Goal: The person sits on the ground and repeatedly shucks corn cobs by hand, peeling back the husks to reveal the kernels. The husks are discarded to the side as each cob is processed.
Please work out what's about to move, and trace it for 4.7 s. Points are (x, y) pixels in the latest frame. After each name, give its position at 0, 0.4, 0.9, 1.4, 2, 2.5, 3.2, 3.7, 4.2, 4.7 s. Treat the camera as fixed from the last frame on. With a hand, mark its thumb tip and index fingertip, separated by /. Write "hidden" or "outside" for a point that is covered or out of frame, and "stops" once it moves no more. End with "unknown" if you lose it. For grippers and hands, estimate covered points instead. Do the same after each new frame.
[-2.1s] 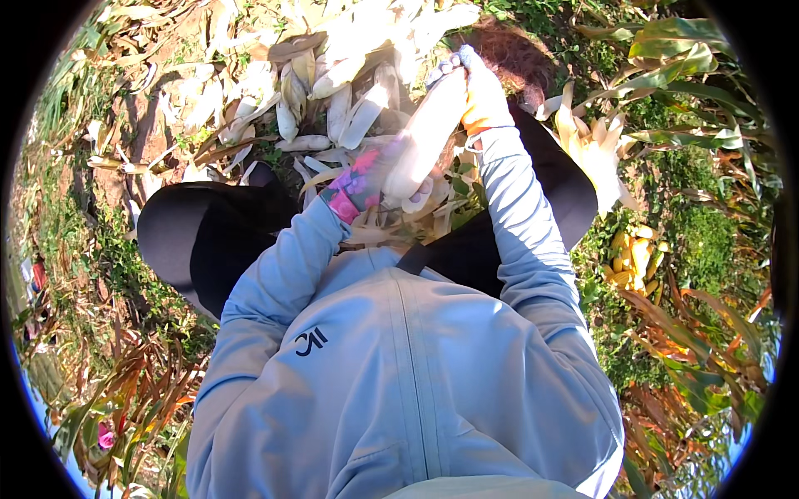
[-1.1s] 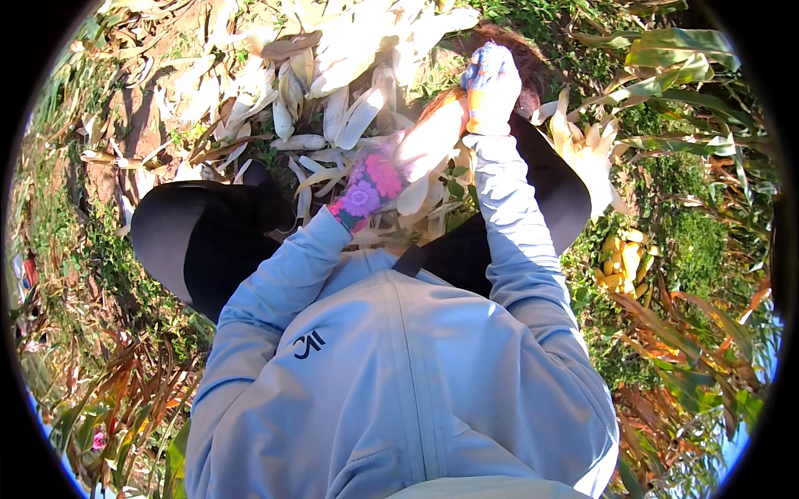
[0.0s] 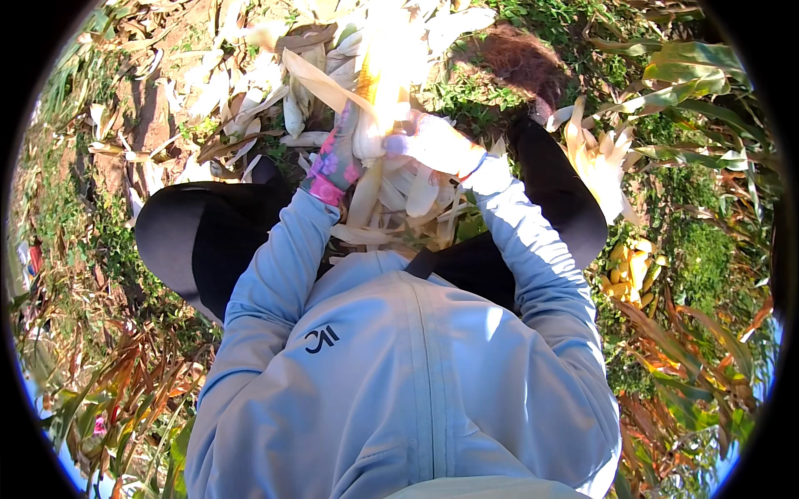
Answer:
yellow corn cob: (385, 77) (380, 63) (367, 75) (368, 78) (387, 93) (389, 102) (372, 93) (358, 112) (395, 125) (427, 102)
tuft of brown corn silk: (495, 101) (489, 80) (481, 59) (515, 47) hidden hidden hidden hidden hidden hidden
pale corn husk leaf: hidden hidden hidden hidden hidden hidden (406, 194) (439, 155) (451, 129) (487, 85)
left hand: (348, 109)/(379, 104) (370, 119)/(362, 101) (375, 119)/(336, 91) (372, 118)/(344, 100) (369, 107)/(374, 107) (379, 110)/(399, 112) (378, 108)/(352, 82) (344, 97)/(371, 94) (388, 137)/(397, 134) (391, 108)/(396, 91)
right hand: (388, 145)/(381, 125) (426, 78)/(422, 86) (509, 1)/(502, 6) (521, 40)/(527, 39) (493, 49)/(496, 31) (369, 169)/(355, 170) (400, 230)/(392, 238) (493, 108)/(470, 103) (560, 115)/(554, 121) (432, 147)/(418, 139)

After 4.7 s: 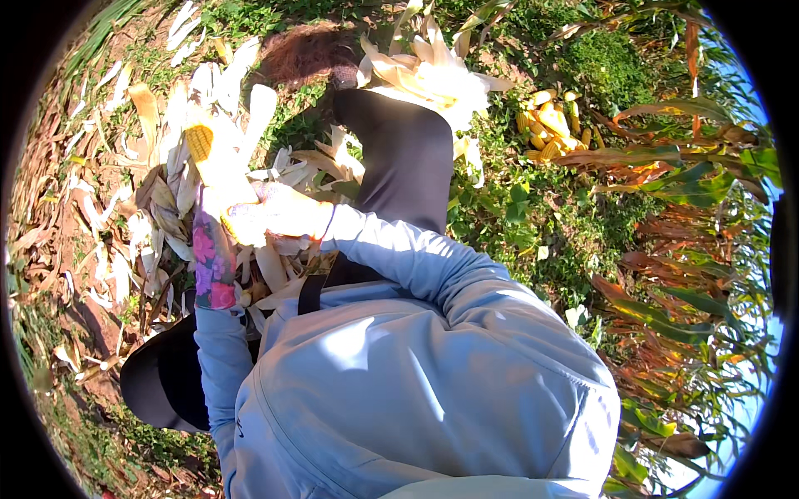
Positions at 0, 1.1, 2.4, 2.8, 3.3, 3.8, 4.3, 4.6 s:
pale corn husk leaf: (258, 119) (219, 176) (172, 203) (185, 192) (165, 204) (170, 206) (146, 214) (164, 206)
left hand: (207, 203)/(206, 185) (193, 226)/(208, 213) (184, 231)/(193, 215) (197, 217)/(209, 194) (176, 231)/(190, 204) (175, 237)/(200, 205) (154, 236)/(170, 209) (173, 231)/(186, 214)
right hand: (240, 209)/(234, 211) (215, 136)/(222, 136) (212, 139)/(204, 177) (225, 113)/(197, 152) (229, 113)/(225, 115) (216, 214)/(206, 200) (273, 47)/(276, 40) (297, 17)/(315, 6)

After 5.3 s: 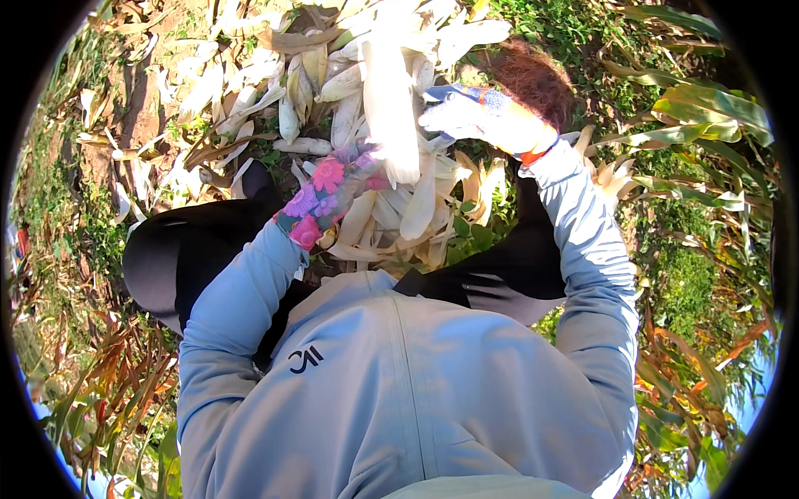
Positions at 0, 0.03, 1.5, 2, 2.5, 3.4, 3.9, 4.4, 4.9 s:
pale corn husk leaf: (391, 107) (394, 108) (376, 148) (394, 169) (383, 166) (357, 151) (387, 138) (408, 127) (382, 127)
left hand: (377, 154)/(386, 145) (379, 155)/(389, 146) (359, 139)/(358, 136) (387, 159)/(387, 159) (382, 154)/(381, 156) (301, 103)/(324, 101) (389, 155)/(397, 158) (381, 154)/(390, 160) (380, 140)/(386, 155)
right hand: (456, 103)/(433, 93) (445, 114)/(422, 101) (422, 145)/(417, 135) (400, 151)/(395, 144) (384, 161)/(397, 148) (505, 86)/(497, 91) (406, 148)/(402, 140) (420, 132)/(417, 122) (401, 154)/(395, 129)

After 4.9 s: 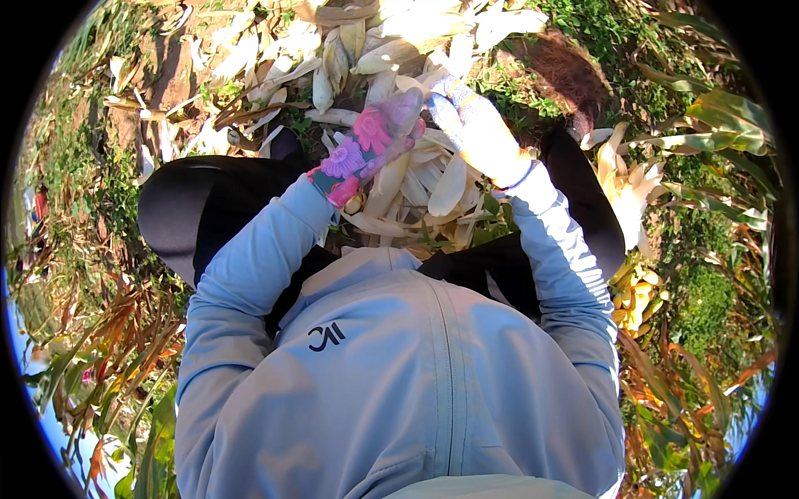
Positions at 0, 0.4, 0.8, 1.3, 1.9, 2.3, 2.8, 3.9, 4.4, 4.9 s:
pale corn husk leaf: (419, 90) (409, 84) (421, 84) (430, 107) (428, 131) (430, 123) (429, 115) (430, 113) (425, 115) (430, 92)
left hand: (417, 101)/(421, 118) (390, 84)/(398, 107) (412, 91)/(423, 115) (414, 98)/(425, 125) (424, 131)/(419, 132) (418, 130)/(427, 102) (418, 107)/(433, 96) (420, 108)/(418, 98) (408, 101)/(415, 92) (414, 98)/(419, 79)
right hand: (437, 118)/(432, 94) (438, 128)/(429, 110) (438, 100)/(437, 95) (441, 135)/(431, 116) (433, 119)/(421, 110) (438, 118)/(426, 105) (444, 109)/(434, 95) (439, 126)/(428, 116) (439, 113)/(430, 105) (441, 113)/(432, 101)

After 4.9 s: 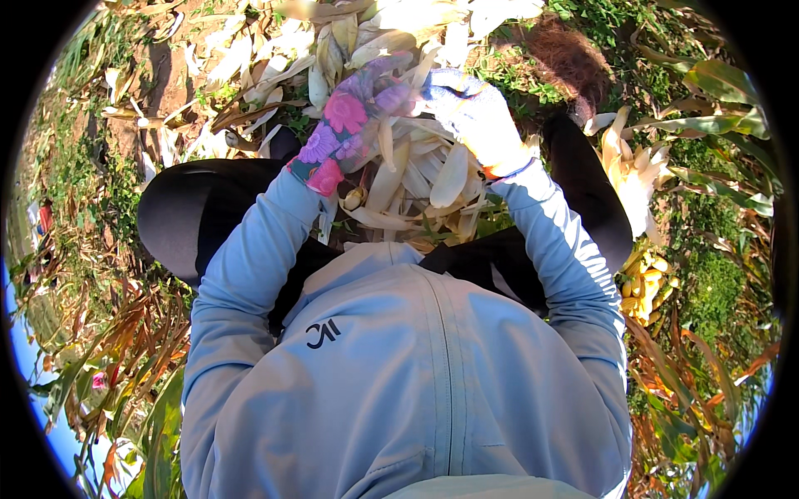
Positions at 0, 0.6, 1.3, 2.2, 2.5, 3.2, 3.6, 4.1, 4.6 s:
pale corn husk leaf: (419, 82) (418, 99) (418, 109) (422, 97) (437, 106) (456, 114) (487, 64) (619, 72) (606, 83)
left hand: (404, 90)/(408, 70) (414, 108)/(415, 72) (413, 111)/(416, 112) (382, 84)/(401, 92) (390, 91)/(406, 99) (407, 102)/(416, 103) (391, 104)/(396, 97) (383, 98)/(388, 91) (324, 70)/(328, 64)
right hand: (432, 103)/(422, 91) (424, 112)/(428, 98) (429, 110)/(436, 103) (456, 101)/(447, 98) (467, 87)/(458, 79) (493, 80)/(486, 73) (563, 64)/(553, 64) (626, 100)/(631, 105) (418, 95)/(412, 72)

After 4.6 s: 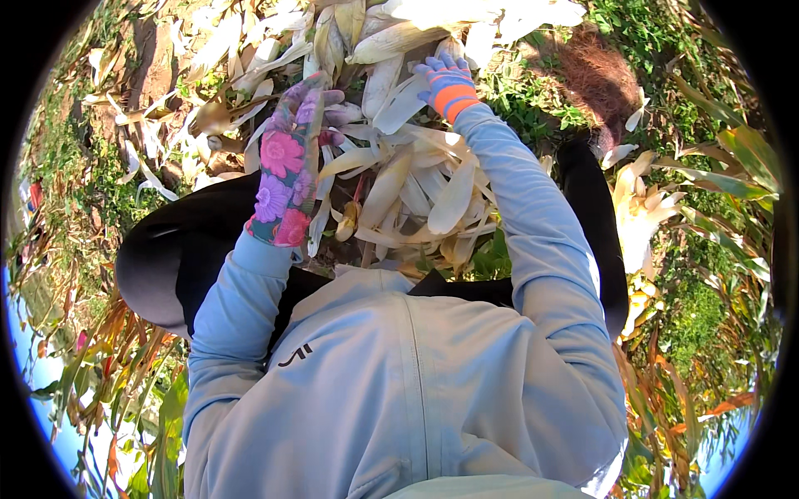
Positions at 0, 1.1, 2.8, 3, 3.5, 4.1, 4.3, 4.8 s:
corn ear in pale husk: (449, 52) (448, 65) (336, 106) (350, 109) (337, 97) (363, 101) (361, 82) (388, 87)
left hand: (315, 93)/(321, 78) (324, 107)/(335, 93) (266, 108)/(361, 75) (290, 111)/(370, 76) (276, 90)/(373, 85) (295, 89)/(366, 68) (329, 85)/(374, 61) (379, 110)/(386, 73)
right hand: (427, 99)/(423, 70) (439, 82)/(465, 86) (478, 171)/(518, 93) (432, 157)/(434, 129) (428, 133)/(418, 125) (441, 182)/(465, 142) (404, 163)/(434, 125) (412, 181)/(426, 147)

